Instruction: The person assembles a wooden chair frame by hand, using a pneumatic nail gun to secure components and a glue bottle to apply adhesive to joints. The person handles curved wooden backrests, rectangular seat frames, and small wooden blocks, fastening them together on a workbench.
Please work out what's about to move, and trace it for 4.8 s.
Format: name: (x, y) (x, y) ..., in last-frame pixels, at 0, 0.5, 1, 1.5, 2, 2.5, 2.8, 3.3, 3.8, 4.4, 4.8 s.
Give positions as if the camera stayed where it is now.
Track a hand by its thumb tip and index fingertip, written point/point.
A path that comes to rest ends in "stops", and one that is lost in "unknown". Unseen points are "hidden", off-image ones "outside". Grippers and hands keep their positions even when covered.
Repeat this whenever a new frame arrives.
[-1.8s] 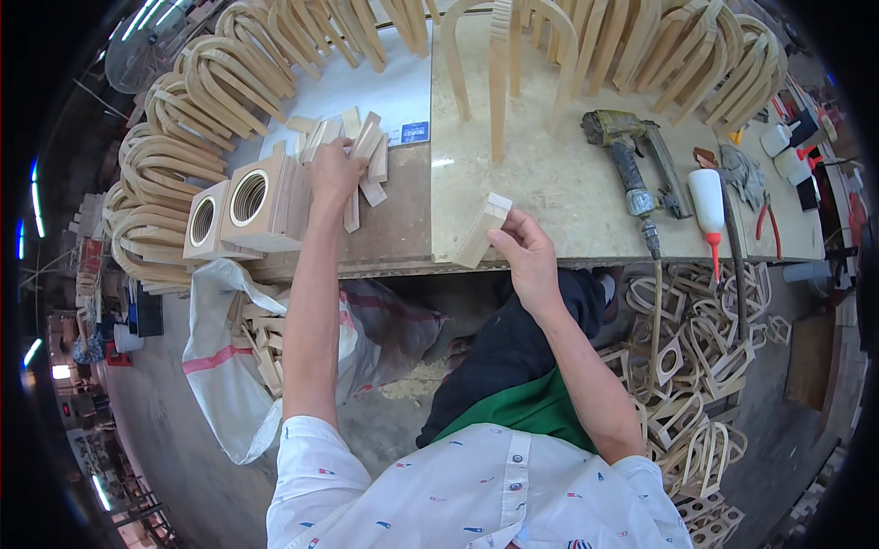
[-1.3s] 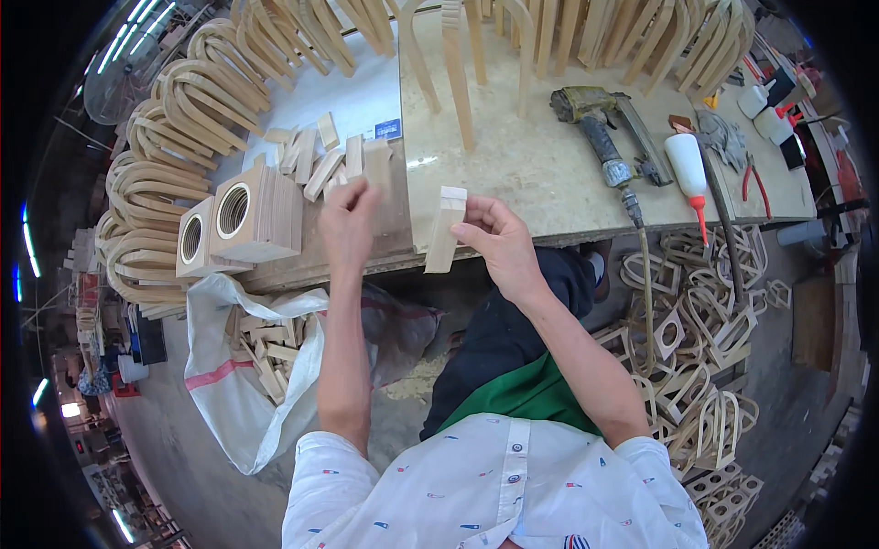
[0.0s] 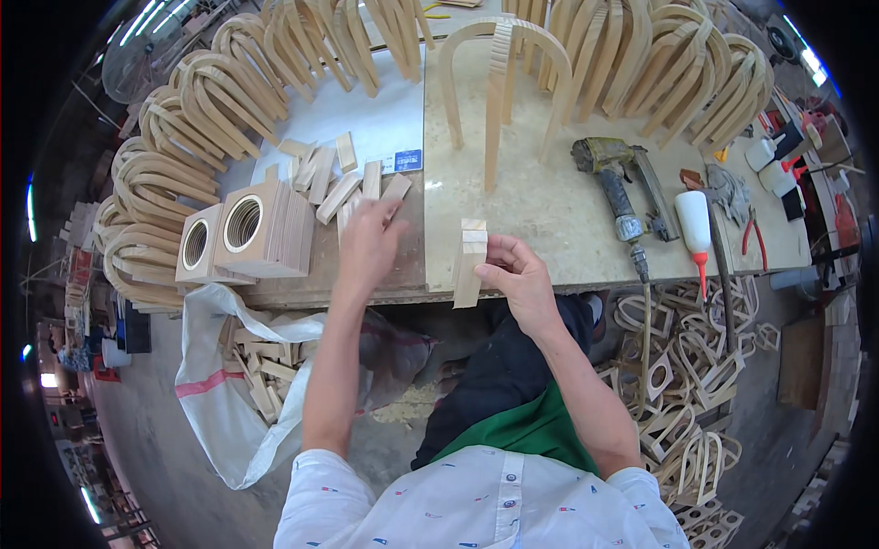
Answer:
stack of small wooden blocks: (470, 262) (473, 261) (471, 266) (486, 261) (475, 232) (533, 287) (520, 298) (482, 307) (553, 277) (532, 265) (532, 264)
white glue bottle with red nozzle: (694, 226) (694, 226) (694, 226) (694, 226) (694, 226) (694, 226) (694, 226) (685, 214) (741, 196) (690, 174) (680, 176)
left hand: (401, 227)/(397, 204) (422, 223)/(421, 196) (451, 259)/(465, 230) (473, 284)/(471, 241) (459, 254)/(472, 222) (525, 312)/(522, 266) (513, 326)/(514, 289) (482, 331)/(478, 299) (554, 305)/(544, 265) (536, 294)/(523, 252) (536, 295)/(523, 252)
right hand: (478, 268)/(479, 243) (482, 268)/(479, 234) (484, 280)/(479, 243) (496, 272)/(496, 237) (512, 297)/(511, 280) (533, 302)/(528, 277) (543, 313)/(546, 285) (675, 215)/(686, 211) (761, 213)/(746, 168) (702, 184)/(696, 141) (694, 177)/(680, 149)

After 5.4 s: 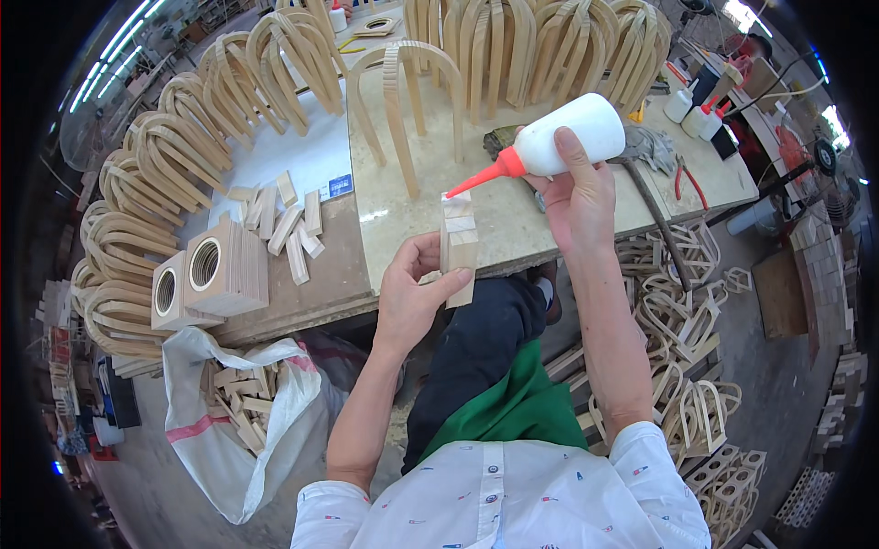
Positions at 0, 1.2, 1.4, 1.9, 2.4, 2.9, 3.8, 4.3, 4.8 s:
stack of small wooden blocks: (457, 247) (446, 242) (446, 240) (452, 243) (443, 242) (442, 244) (407, 217) (381, 218) (388, 221)
white glue bottle with red nozzle: (566, 139) (592, 153) (589, 159) (569, 166) (591, 171) (575, 180) (583, 185) (522, 182) (518, 185)
left hand: (466, 274)/(448, 240) (457, 271)/(438, 240) (457, 265)/(438, 236) (463, 267)/(445, 239) (455, 267)/(434, 241) (454, 270)/(433, 243) (420, 234)/(404, 218) (369, 208)/(375, 203) (378, 211)/(385, 207)
right hand: (563, 129)/(559, 120) (590, 146)/(590, 133) (594, 157)/(589, 140) (567, 164)/(567, 147) (586, 169)/(595, 152) (570, 177)/(578, 158) (583, 186)/(583, 168) (518, 187)/(525, 160) (512, 193)/(521, 167)

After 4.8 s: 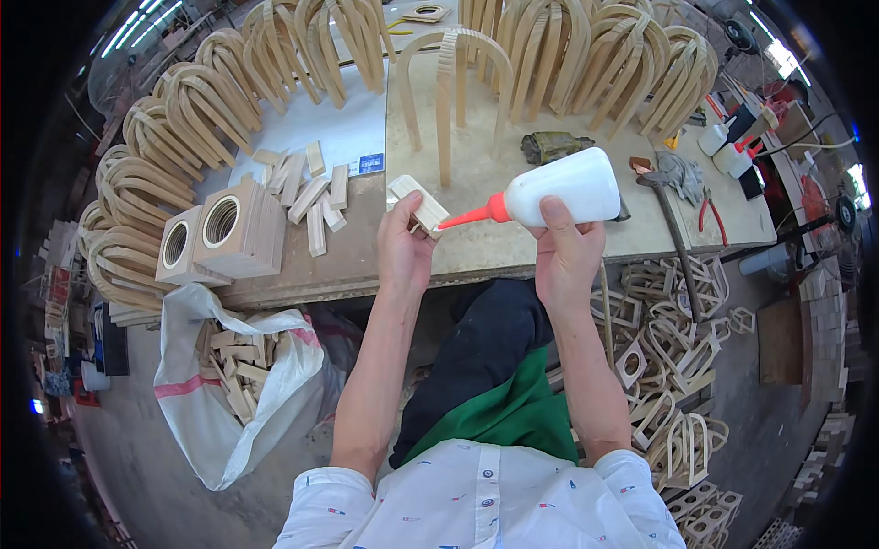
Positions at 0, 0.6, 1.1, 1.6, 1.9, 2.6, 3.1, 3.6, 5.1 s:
white glue bottle with red nozzle: (558, 191) (582, 204) (562, 197) (571, 189) (577, 186) (574, 197) (574, 194) (571, 205) (581, 195)
left hand: (410, 194)/(416, 192) (406, 189)/(412, 191) (408, 191)/(427, 192) (417, 189)/(436, 199) (408, 192)/(426, 200) (410, 190)/(435, 200) (410, 194)/(431, 202) stops
right hand: (551, 197)/(561, 174) (573, 211)/(587, 183) (549, 206)/(561, 178) (533, 202)/(560, 169) (529, 198)/(561, 162) (526, 209)/(555, 173) (526, 204)/(556, 170) (554, 200)/(552, 186) (526, 202)/(558, 170)

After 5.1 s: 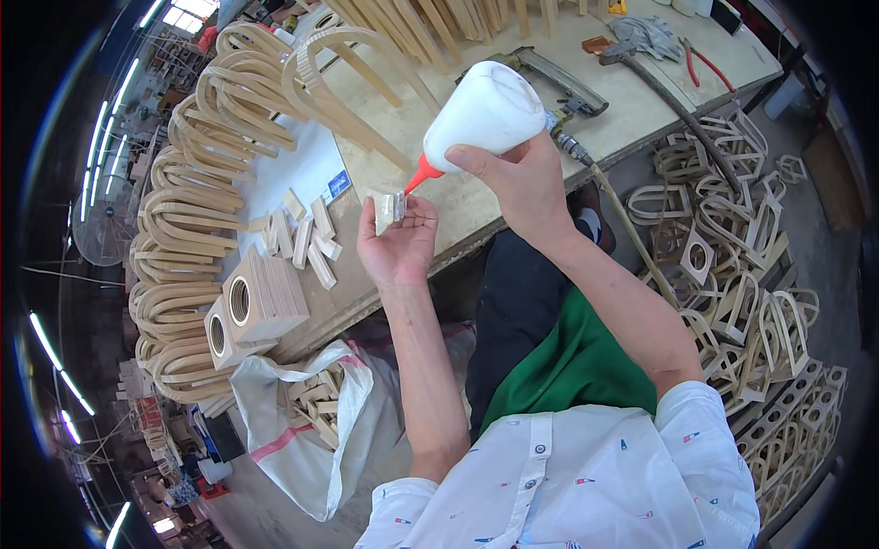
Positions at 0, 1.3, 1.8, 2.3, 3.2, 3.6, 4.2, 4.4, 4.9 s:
stack of small wooden blocks: (387, 209) (384, 217) (353, 272) (359, 260) (351, 256) stops
short wooden slat: hidden hidden hidden hidden hidden hidden (332, 250) (412, 265) (465, 195)
white glue bottle with red nozzle: (482, 119) (514, 110) (620, 82) stops
four-legged arched wooden frame: (352, 85) (352, 85) (352, 85) (352, 85) (374, 100) (388, 105) (398, 105) (390, 119) (399, 117)
left hand: (365, 202)/(392, 196) (360, 216)/(384, 203) (347, 270)/(353, 262) (355, 260)/(356, 251) (470, 151)/(452, 153) (415, 228)/(393, 218) (349, 260)/(334, 262) (415, 269)/(402, 265) (419, 196)/(413, 174)
right hand: (446, 156)/(476, 101) (482, 135)/(509, 92) (614, 79)/(611, 75) (630, 88)/(635, 71) (494, 159)/(496, 127) (470, 173)/(462, 153) (488, 147)/(484, 127) (466, 252)/(449, 232) (488, 187)/(479, 179)

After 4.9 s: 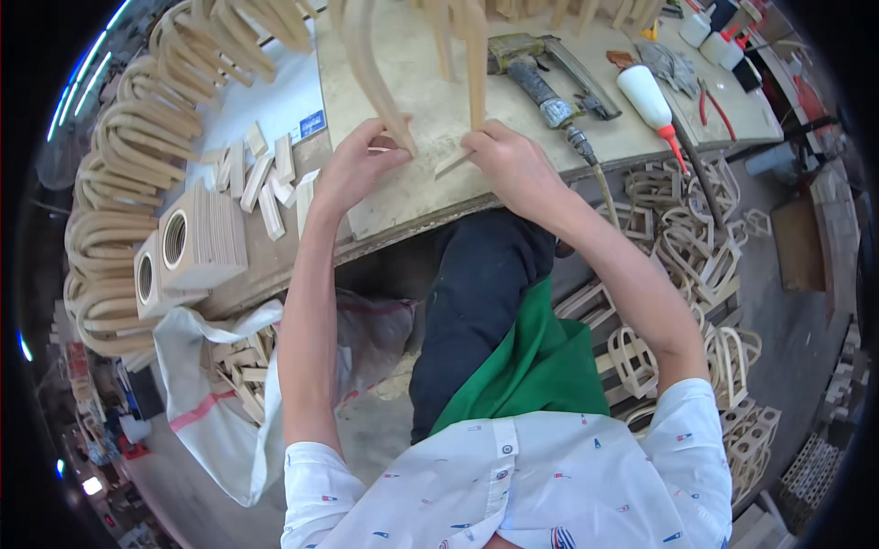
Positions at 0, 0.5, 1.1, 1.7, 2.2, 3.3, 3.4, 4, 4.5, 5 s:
short wooden slat: (455, 161) (459, 153) (447, 152) (448, 156) (449, 155) (470, 142) stops
yellow-green pneumatic nail gun: (549, 75) (549, 75) (549, 75) (549, 75) (549, 75) (547, 70) (548, 71) (558, 199) (507, 228) (501, 228)
four-legged arched wooden frame: (415, 58) (408, 49) (407, 50) (406, 54) (404, 58) (409, 50) (405, 53) (404, 71) stops
left hand: (400, 153)/(398, 128) (427, 167)/(431, 150) (432, 173)/(432, 150) (437, 175)/(445, 144) (439, 174)/(444, 147) (438, 175)/(435, 166) (434, 176)/(433, 166) (438, 168)/(441, 154) stops
right hand: (482, 158)/(474, 148) (479, 150)/(474, 135) (466, 146)/(464, 140) (472, 148)/(459, 137) (467, 146)/(462, 137) (531, 77)/(545, 66) (512, 79)/(529, 66) (600, 171)/(573, 178) (535, 208)/(505, 212) (528, 210)/(498, 213)

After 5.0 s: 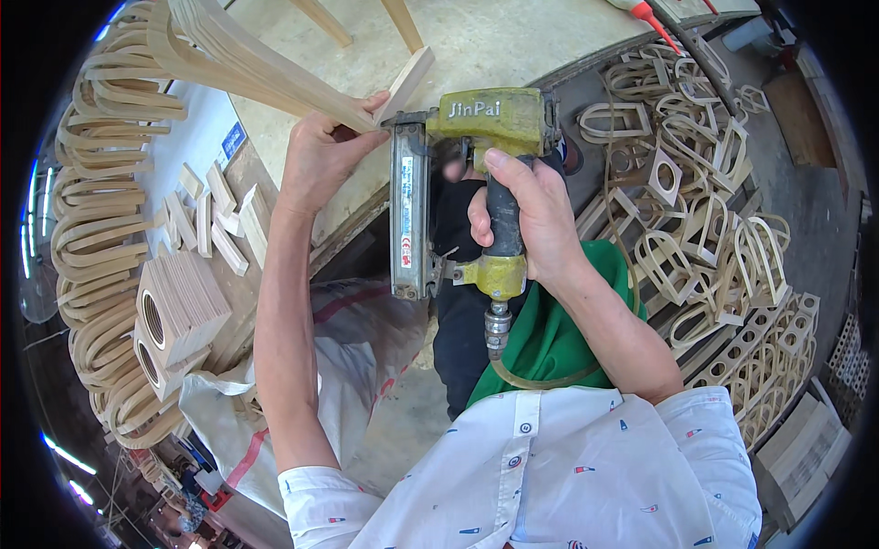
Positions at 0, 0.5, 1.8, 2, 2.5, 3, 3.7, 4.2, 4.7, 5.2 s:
short wooden slat: (405, 85) (404, 85) (407, 87) (405, 86) (402, 85) (398, 96) (394, 97) (392, 96) (389, 96) (384, 95)
yellow-green pneumatic nail gun: (472, 178) (475, 178) (472, 182) (470, 182) (509, 135) (515, 112) (511, 107) (513, 108) (506, 105) (503, 99)
four-legged arched wooden frame: (282, 48) (286, 46) (280, 56) (278, 53) (278, 30) (266, 37) (263, 39) (263, 42) (260, 41) (254, 43)
left hand: (379, 137)/(382, 116) (379, 137)/(383, 110) (379, 137)/(385, 103) (379, 137)/(381, 109) (349, 110)/(348, 72) (408, 83)/(401, 49) (403, 82)/(402, 52) (400, 80)/(402, 51) (398, 78)/(400, 51) (394, 79)/(394, 49)
right hand: (498, 148)/(464, 161) (501, 148)/(468, 159) (499, 152)/(469, 163) (493, 155)/(464, 166) (535, 96)/(504, 106) (541, 78)/(508, 84) (539, 75)/(504, 80) (535, 78)/(502, 82) (527, 75)/(494, 79) (522, 72)/(489, 78)

